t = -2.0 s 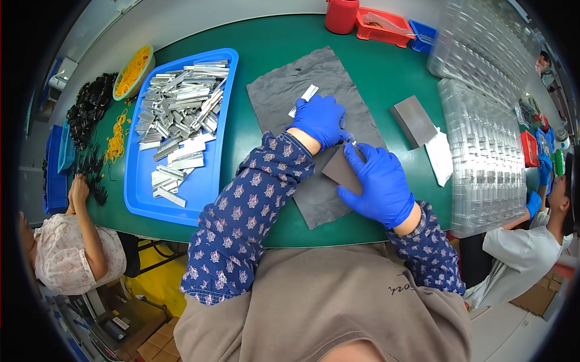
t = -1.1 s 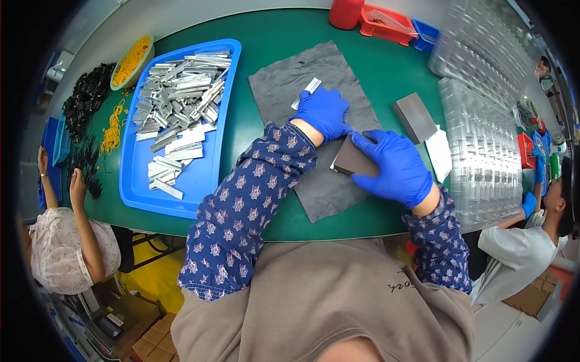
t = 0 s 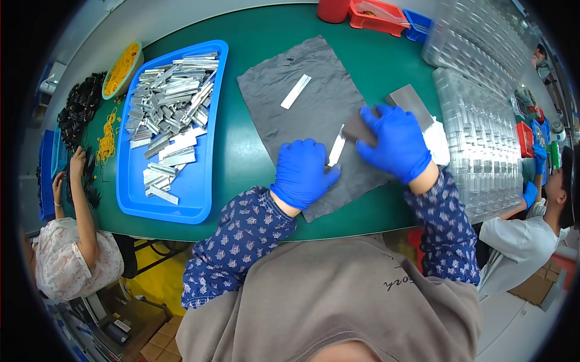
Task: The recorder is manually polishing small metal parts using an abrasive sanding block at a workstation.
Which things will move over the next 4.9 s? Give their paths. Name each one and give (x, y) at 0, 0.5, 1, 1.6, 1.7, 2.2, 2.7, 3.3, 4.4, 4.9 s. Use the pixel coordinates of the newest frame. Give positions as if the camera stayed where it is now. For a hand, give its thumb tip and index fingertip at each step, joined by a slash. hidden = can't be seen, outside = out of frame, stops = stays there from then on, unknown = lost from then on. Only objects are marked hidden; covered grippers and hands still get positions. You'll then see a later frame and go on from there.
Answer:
dark gray sanding block: (362, 129) (353, 140) (371, 107) (385, 111) (382, 111) (353, 137) (345, 149) (345, 148) (374, 109) (386, 111)
silver metal strip: (337, 147) (333, 156) (338, 146) (338, 136) (334, 141) (331, 150) (326, 160) (326, 159) (337, 145) (339, 147)
left hand: (336, 169)/(321, 164) (335, 169)/(318, 164) (334, 169)/(317, 163) (329, 151)/(327, 136) (328, 156)/(319, 143) (328, 165)/(317, 156) (329, 166)/(319, 157) (329, 163)/(320, 156) (327, 165)/(317, 158) (328, 141)/(349, 131)
right hand: (363, 148)/(360, 113) (354, 152)/(353, 117) (369, 121)/(374, 89) (377, 124)/(390, 93) (376, 125)/(388, 93) (351, 155)/(352, 116) (350, 161)/(347, 125) (351, 159)/(349, 124) (373, 125)/(378, 93) (382, 122)/(392, 92)

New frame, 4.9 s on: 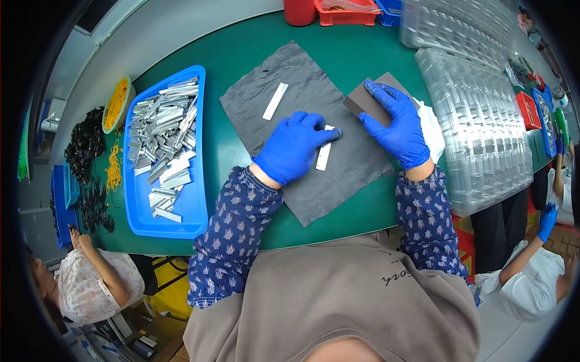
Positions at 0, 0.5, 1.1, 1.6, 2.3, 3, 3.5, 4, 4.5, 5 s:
dark gray sanding block: (367, 104) (348, 134) (337, 164) (341, 143) (360, 118) (355, 105) (377, 104) stops
silver metal strip: (324, 149) (326, 151) (329, 142) (329, 157) (329, 147) (329, 148) (327, 146) (320, 140) (315, 130) (310, 124)
left hand: (312, 144)/(332, 131) (317, 153)/(313, 148) (316, 152)/(313, 146) (318, 152)/(316, 149) (321, 154)/(314, 149) (322, 154)/(313, 150) (321, 157)/(313, 145) (314, 153)/(304, 145) (305, 144)/(298, 134) (302, 140)/(288, 100)
right hand: (365, 116)/(370, 83) (351, 150)/(340, 115) (346, 180)/(332, 145) (347, 165)/(334, 130) (363, 138)/(356, 101) (358, 122)/(354, 89) (376, 116)/(382, 84) unknown

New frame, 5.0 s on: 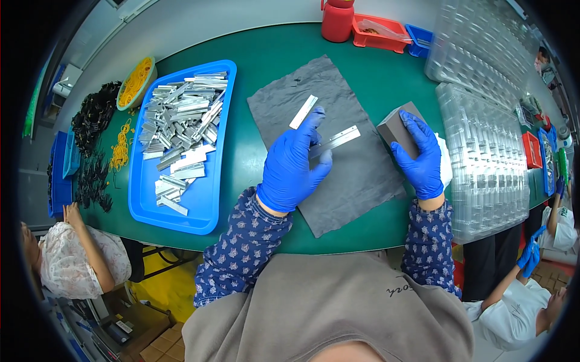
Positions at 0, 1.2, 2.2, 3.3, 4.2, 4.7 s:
dark gray sanding block: (399, 131) hidden (358, 151) (380, 135) (378, 137) (367, 140)
silver metal strip: (337, 140) (329, 140) (328, 158) (336, 151) (337, 148) (331, 154)
left hand: (326, 154)/(321, 113) (319, 151)/(329, 134) (319, 167)/(312, 163) (321, 166)/(313, 167) (329, 159)/(322, 157) (328, 164)/(318, 160)

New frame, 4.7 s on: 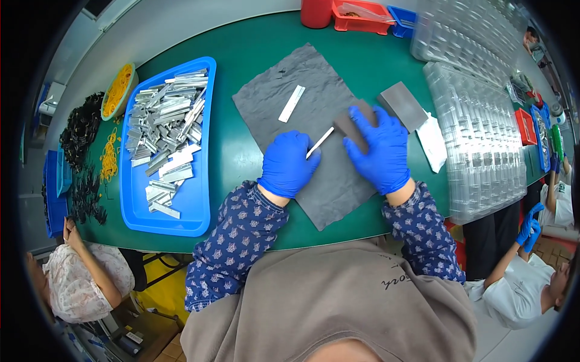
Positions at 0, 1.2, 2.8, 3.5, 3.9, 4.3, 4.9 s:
dark gray sanding block: (355, 125) (360, 126) (357, 127) (355, 126) (367, 116) (343, 128) (349, 120)
silver metal strip: (320, 142) (319, 143) (302, 89) stops
silver metal strip: hidden hidden (333, 136) (323, 144) (326, 138) (320, 144) (323, 144)
left hand: (318, 152)/(307, 149) (311, 150)/(300, 148) (323, 149)/(319, 140) (314, 161)/(305, 161) stops
right hand: (350, 141)/(353, 108) (354, 137)/(358, 105) (351, 142)/(354, 108) (346, 149)/(343, 112) (358, 135)/(362, 97) (339, 151)/(335, 113) (346, 142)/(343, 107)

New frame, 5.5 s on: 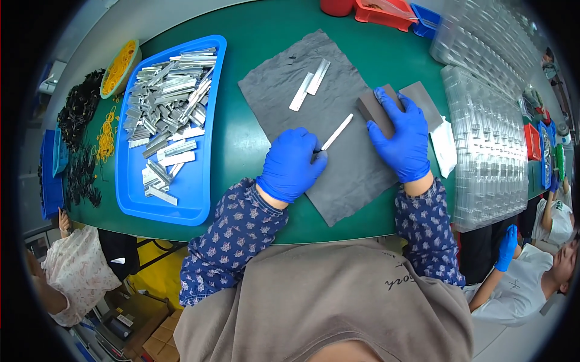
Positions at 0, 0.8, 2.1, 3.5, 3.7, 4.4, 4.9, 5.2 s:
dark gray sanding block: (379, 110) (375, 111) (364, 108) (346, 125) (339, 132) (344, 122) (376, 106) (374, 107)
silver metal strip: (337, 132) (327, 140) (325, 134) (321, 138) (317, 142) (319, 137) (324, 129) (327, 124)
left hand: (321, 153)/(313, 151) (326, 132)/(346, 123) (316, 147)/(308, 144) (316, 149)/(306, 146) (316, 149)/(305, 149) (314, 149)/(303, 148) (310, 147)/(303, 140) (320, 126)/(341, 120)
right hand: (374, 125)/(379, 91) (368, 127)/(378, 91) (353, 129)/(356, 93) (344, 144)/(344, 105) (340, 150)/(338, 109) (339, 140)/(343, 101) (368, 119)/(380, 85) (367, 122)/(379, 87)

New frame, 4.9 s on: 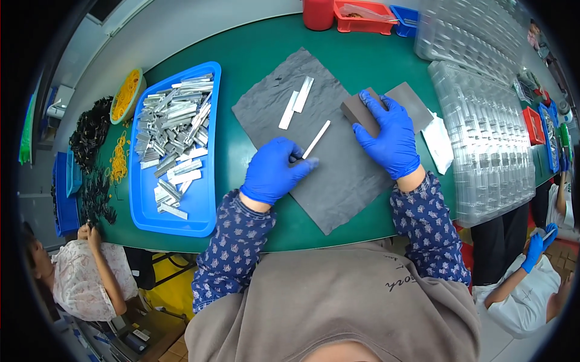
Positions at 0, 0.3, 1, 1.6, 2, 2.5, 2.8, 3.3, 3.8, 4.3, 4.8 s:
dark gray sanding block: (364, 112) (362, 113) (329, 145) (335, 136) (366, 113) (345, 150) (340, 154) (354, 135) (372, 121) (355, 134) (344, 158)
silver metal strip: (316, 139) (320, 134) (313, 161) (317, 155) (327, 146) (324, 152) (318, 162) (326, 152) (332, 149) (333, 153) (329, 166)
left hand: (305, 158)/(298, 152) (313, 137)/(332, 129) (317, 163)/(308, 162) (317, 160)/(308, 159) (320, 165)/(310, 161) (320, 169)/(309, 162) (321, 168)/(309, 162) (320, 168)/(309, 162) (323, 172)/(311, 167) (321, 168)/(315, 166) (320, 168)/(316, 166)
right hand: (358, 125)/(365, 91) (357, 129)/(364, 93) (337, 152)/(334, 113) (338, 149)/(335, 111) (363, 128)/(370, 92) (349, 164)/(345, 125) (343, 171)/(339, 132) (351, 155)/(348, 117) (367, 134)/(371, 100) (358, 153)/(349, 116) (354, 175)/(338, 139)

